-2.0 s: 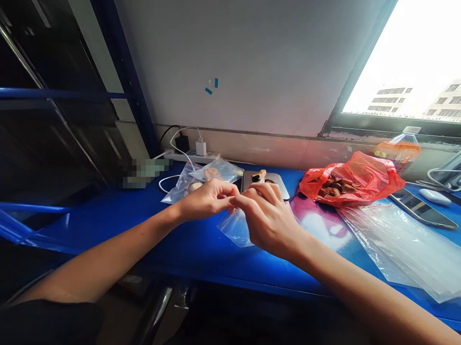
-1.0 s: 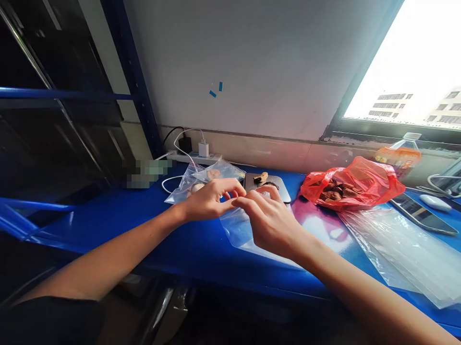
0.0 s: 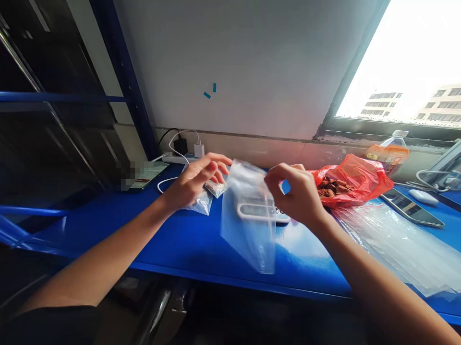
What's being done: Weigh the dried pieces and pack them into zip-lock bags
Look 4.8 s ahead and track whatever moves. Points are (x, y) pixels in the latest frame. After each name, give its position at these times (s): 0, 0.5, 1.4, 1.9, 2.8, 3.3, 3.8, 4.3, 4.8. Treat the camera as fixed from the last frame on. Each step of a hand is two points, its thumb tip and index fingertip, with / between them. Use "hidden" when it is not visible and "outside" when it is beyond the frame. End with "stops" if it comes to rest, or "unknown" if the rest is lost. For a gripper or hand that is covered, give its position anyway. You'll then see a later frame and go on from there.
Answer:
clear zip-lock bag: (249, 216) (228, 210) (223, 205) (222, 206) stops
dark brown dried piece: hidden hidden (269, 170) (257, 179) (268, 240) (261, 206) (255, 173) (255, 179) (250, 177)
left hand: (220, 164)/(230, 169) (253, 225)/(248, 167) (248, 223)/(243, 169) (245, 221)/(241, 169) (245, 216)/(240, 168) (245, 215)/(241, 168) (247, 217)/(240, 169) (247, 218)/(243, 170) (247, 220)/(245, 173)
right hand: (271, 180)/(270, 185) (246, 194)/(242, 192) (275, 176)/(275, 179) (262, 187)/(265, 191) (261, 207)/(262, 203) (278, 227)/(267, 227) (261, 177)/(251, 171) (264, 187)/(251, 179) (263, 189)/(249, 181)

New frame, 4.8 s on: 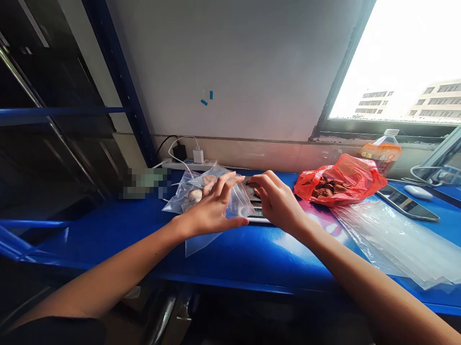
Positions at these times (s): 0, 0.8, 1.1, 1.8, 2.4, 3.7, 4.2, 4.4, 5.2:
dark brown dried piece: (249, 181) (247, 186) (248, 186) (247, 188) (247, 191) hidden hidden hidden hidden
right hand: (262, 192)/(248, 185) (261, 196)/(243, 195) (261, 195)/(245, 195) (260, 196)/(245, 195) (261, 198)/(247, 198) (257, 205)/(244, 202) (258, 207)/(245, 207) (257, 209)/(243, 208) (278, 184)/(268, 173)

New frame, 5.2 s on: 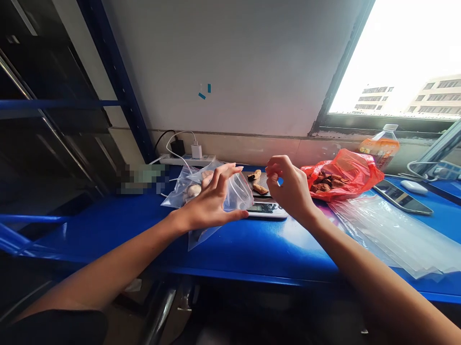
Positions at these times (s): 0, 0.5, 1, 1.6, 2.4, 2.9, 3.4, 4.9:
tan dried piece: (260, 190) (260, 190) (254, 182) hidden hidden hidden hidden hidden
curled tan and brown dried piece: (254, 176) (254, 176) (253, 177) (251, 178) (256, 179) (247, 186) (251, 194) (250, 194)
right hand: (276, 179)/(266, 168) (265, 188)/(258, 184) (254, 185)/(249, 182) (255, 182)/(247, 172) (265, 178)/(259, 175) (255, 191)/(246, 175) (255, 199)/(241, 178) (256, 198)/(245, 196)

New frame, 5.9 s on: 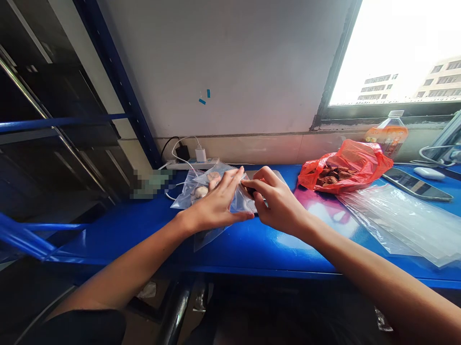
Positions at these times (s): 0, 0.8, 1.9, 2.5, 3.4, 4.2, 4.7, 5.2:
clear zip-lock bag: hidden (224, 209) (237, 213) (246, 232) (250, 259) (220, 211) (240, 211) (238, 193)
dark brown dried piece: hidden hidden (247, 245) (263, 263) (261, 285) (230, 243) (255, 237) (255, 215)
tan dried piece: hidden hidden (248, 226) (260, 241) (265, 264) (234, 224) (252, 220) (248, 204)
curled tan and brown dried piece: (250, 191) (251, 191) (248, 206) (255, 222) (264, 239) (235, 205) (248, 204) (244, 189)
right hand: (259, 196)/(243, 189) (255, 195)/(247, 191) (271, 184)/(264, 173) (268, 189)/(257, 176) (254, 202)/(246, 185) (255, 185)/(260, 177) (268, 182)/(272, 173) (255, 181)/(258, 172)

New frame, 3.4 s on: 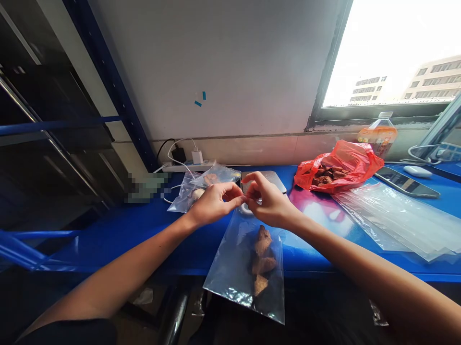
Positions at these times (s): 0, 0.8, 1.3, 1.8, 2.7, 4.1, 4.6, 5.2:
clear zip-lock bag: (249, 261) (218, 213) (238, 213) (235, 195) (208, 174) stops
dark brown dried piece: (260, 287) (229, 246) (254, 238) (253, 216) hidden hidden hidden hidden
tan dried piece: (264, 265) (232, 226) (250, 222) (245, 205) hidden hidden hidden hidden
curled tan and brown dried piece: (262, 241) (233, 207) (246, 206) (241, 191) hidden hidden hidden hidden
red plastic bag of dried pieces: (339, 168) (339, 168) (339, 168) (339, 168) (339, 168) (332, 164) (332, 162) (344, 159)
left hand: (249, 200)/(243, 200) (217, 167)/(212, 173) (225, 176)/(221, 181) (221, 165)/(216, 172) (185, 166)/(184, 162) (181, 159)/(173, 146) (191, 158)/(186, 149) (244, 174)/(243, 162)
right hand: (252, 204)/(243, 187) (252, 187)/(257, 179) (265, 183)/(268, 175) (253, 182)/(255, 173) (348, 153)/(349, 134) (316, 175)/(314, 177) (363, 155)/(363, 145) unknown

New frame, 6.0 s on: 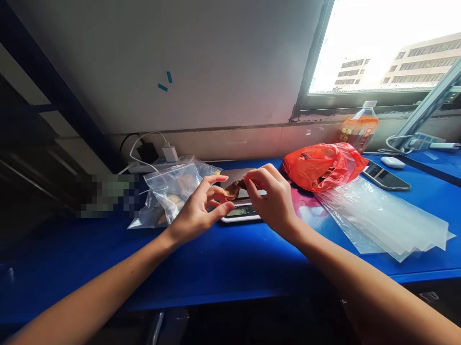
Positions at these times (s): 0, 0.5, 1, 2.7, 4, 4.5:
curved dark dried piece: (233, 189) (230, 187) (230, 188) (242, 184) stops
dark dried piece: hidden hidden hidden hidden (325, 155) (302, 148)
left hand: (233, 201)/(227, 181) (228, 193)/(226, 183) (230, 196)/(228, 184) (221, 199)/(222, 197) (225, 202)/(228, 199) (230, 207)/(234, 197)
right hand: (249, 180)/(245, 185) (235, 195)/(233, 187) (242, 195)/(233, 189) (304, 174)/(302, 169) (329, 149)/(327, 144) (316, 139)/(316, 129)

